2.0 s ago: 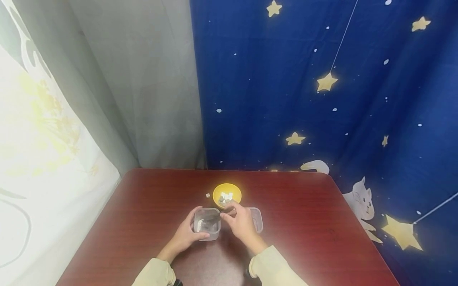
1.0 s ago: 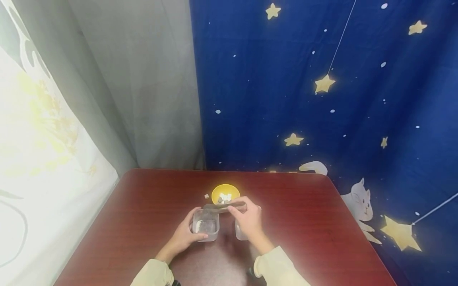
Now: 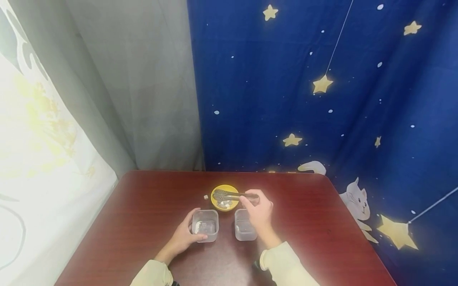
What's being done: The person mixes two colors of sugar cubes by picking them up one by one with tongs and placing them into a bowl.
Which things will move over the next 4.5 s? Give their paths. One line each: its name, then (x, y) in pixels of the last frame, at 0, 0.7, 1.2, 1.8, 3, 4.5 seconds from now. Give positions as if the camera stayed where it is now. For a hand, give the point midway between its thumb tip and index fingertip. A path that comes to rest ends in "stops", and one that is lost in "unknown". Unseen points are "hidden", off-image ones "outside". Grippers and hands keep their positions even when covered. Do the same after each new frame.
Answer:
metal tongs: (235, 195) (238, 194) (237, 195) (226, 198) (220, 203) (221, 202)
right hand: (239, 196) (242, 194) (239, 195) (228, 197) (222, 204) (221, 203)

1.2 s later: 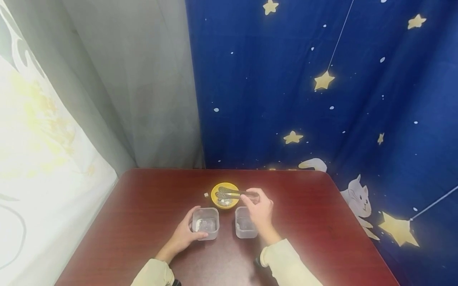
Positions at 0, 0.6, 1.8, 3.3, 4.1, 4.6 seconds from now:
metal tongs: (237, 194) (226, 196) (220, 202) (221, 200) (220, 199) (217, 197)
right hand: (240, 194) (228, 195) (223, 202) (221, 201) (218, 199) (216, 196)

